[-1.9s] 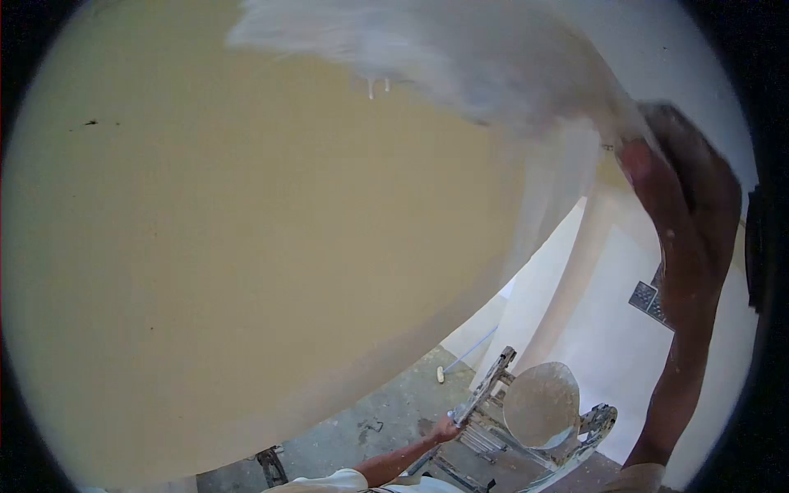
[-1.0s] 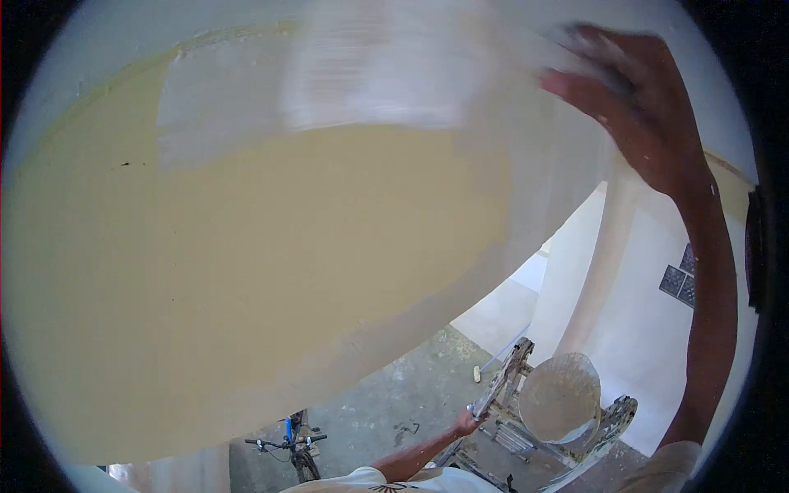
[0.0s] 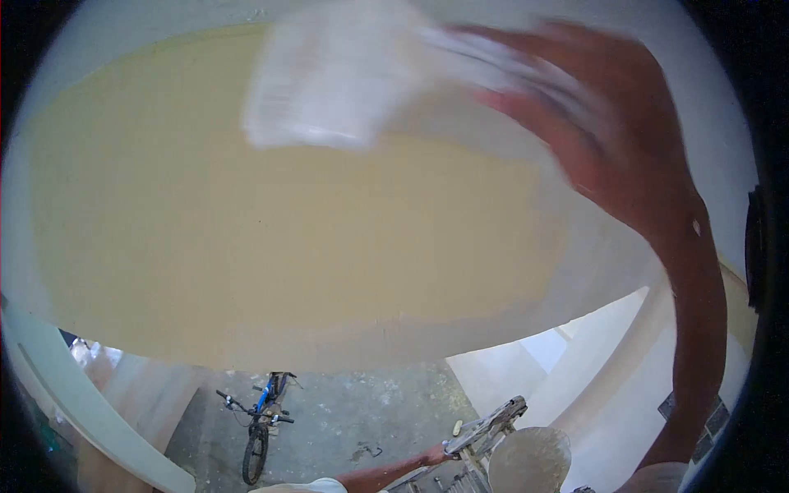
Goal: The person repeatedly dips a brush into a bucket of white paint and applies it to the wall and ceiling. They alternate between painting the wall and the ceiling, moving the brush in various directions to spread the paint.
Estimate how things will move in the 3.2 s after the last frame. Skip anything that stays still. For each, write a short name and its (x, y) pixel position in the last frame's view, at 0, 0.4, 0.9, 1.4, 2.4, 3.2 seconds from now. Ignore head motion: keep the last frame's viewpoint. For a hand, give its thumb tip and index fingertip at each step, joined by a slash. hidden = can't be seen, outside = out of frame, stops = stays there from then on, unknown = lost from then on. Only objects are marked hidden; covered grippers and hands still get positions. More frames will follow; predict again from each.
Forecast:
wide paint brush: (364, 68) (460, 96) (524, 119) (572, 152) (608, 190) (676, 240)
left hand: (461, 449)/(463, 444) (456, 456)/(459, 447) (451, 459)/(450, 449) stops
right hand: (510, 97)/(497, 45) (555, 124)/(557, 85) (610, 184)/(610, 152) (623, 173)/(624, 148) (665, 178)/(668, 167) (695, 268)/(705, 258)

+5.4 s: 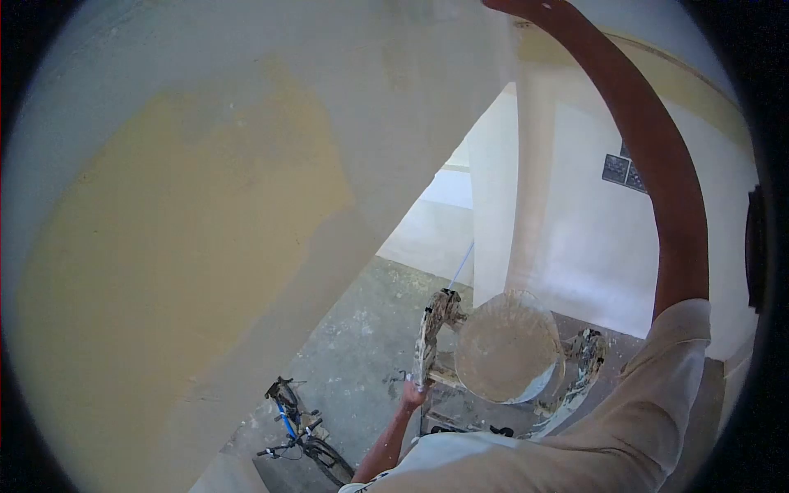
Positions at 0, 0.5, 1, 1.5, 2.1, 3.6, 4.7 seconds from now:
wide paint brush: hidden hidden outside (497, 164) (561, 262) (531, 345) (526, 333)
right hand: outside outside outside (559, 191)/(570, 164) (588, 302)/(591, 290) (564, 346)/(562, 333) (563, 321)/(569, 318)

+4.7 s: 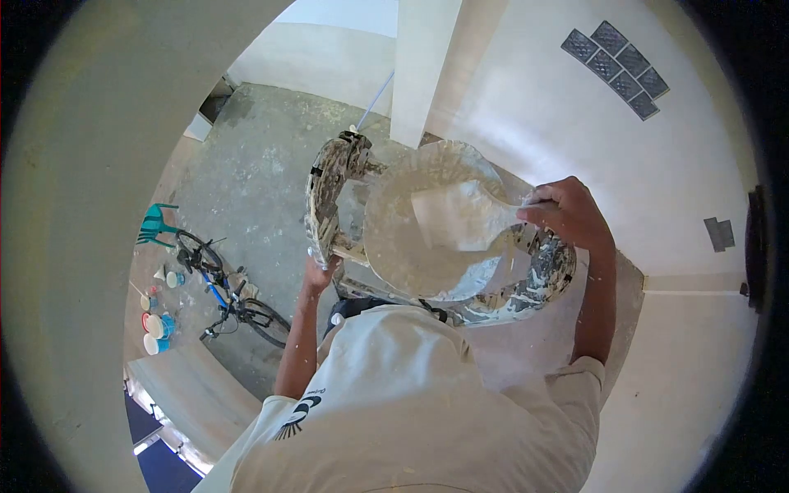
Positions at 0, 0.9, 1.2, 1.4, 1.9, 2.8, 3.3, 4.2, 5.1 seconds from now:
wide paint brush: (471, 214) (560, 51) hidden hidden hidden hidden hidden hidden hidden
right hand: (529, 213)/(537, 210) (606, 142)/(596, 135) (654, 32)/(619, 25) unknown

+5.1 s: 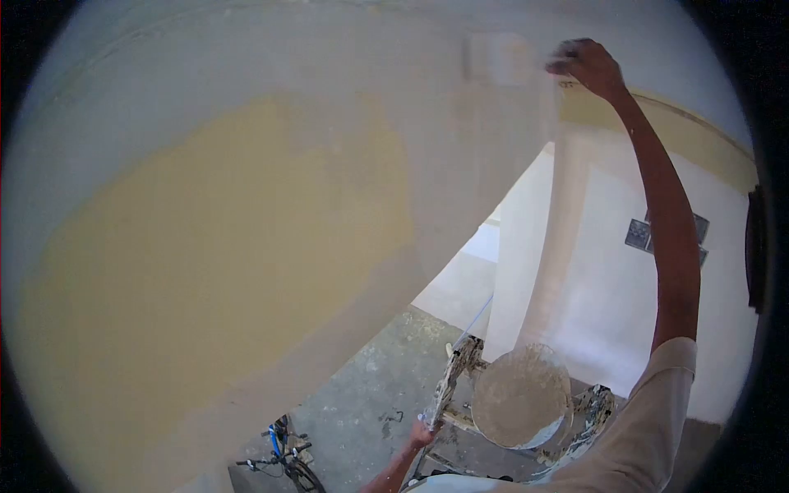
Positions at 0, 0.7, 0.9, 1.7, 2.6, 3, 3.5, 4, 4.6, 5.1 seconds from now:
wide paint brush: (508, 58) (220, 72) (28, 200) hidden (29, 138) hidden (561, 106) (568, 296) (562, 309) (554, 319)
left hand: (442, 426)/(440, 416) (444, 422)/(442, 411) (444, 422)/(441, 412) (432, 417)/(433, 404) (446, 406)/(447, 397) (445, 424)/(444, 413) (442, 425)/(439, 414) (433, 429)/(428, 423) (450, 407)/(450, 397) (450, 407)/(452, 400)
right hand: (555, 66)/(559, 55) outside unknown

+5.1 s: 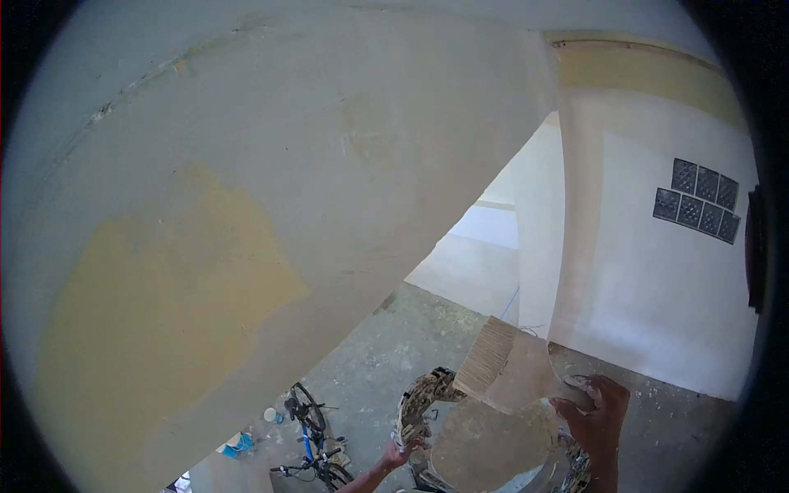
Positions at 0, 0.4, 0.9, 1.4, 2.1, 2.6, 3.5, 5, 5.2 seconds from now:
wide paint brush: (514, 370) (509, 375) (506, 376) (508, 398) (505, 452) (492, 459) (546, 402) (206, 253) (165, 271)
right hand: (556, 405)/(579, 383) (552, 406)/(576, 384) (560, 402)/(576, 386) (549, 424)/(568, 404) (531, 462)/(540, 444) (526, 454)/(546, 449) (587, 399)/(588, 404) (242, 377)/(271, 339) (220, 367)/(201, 327)

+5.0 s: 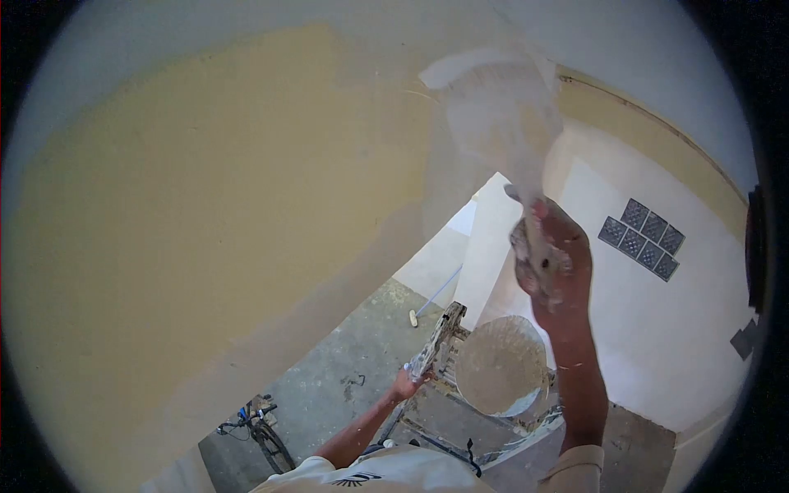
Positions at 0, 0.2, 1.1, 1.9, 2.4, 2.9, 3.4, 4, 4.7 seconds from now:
wide paint brush: (505, 123) (425, 113) (278, 250) (282, 340) (442, 56) (487, 64) (484, 61) (492, 58) (567, 74)
right hand: (549, 209)/(517, 199) (468, 219)/(487, 174) (360, 363)/(359, 308) (380, 414)/(368, 385) (511, 158)/(515, 116) (559, 161)/(564, 132) (547, 147)/(555, 156) (565, 136)/(566, 124) (559, 92)/(564, 54)

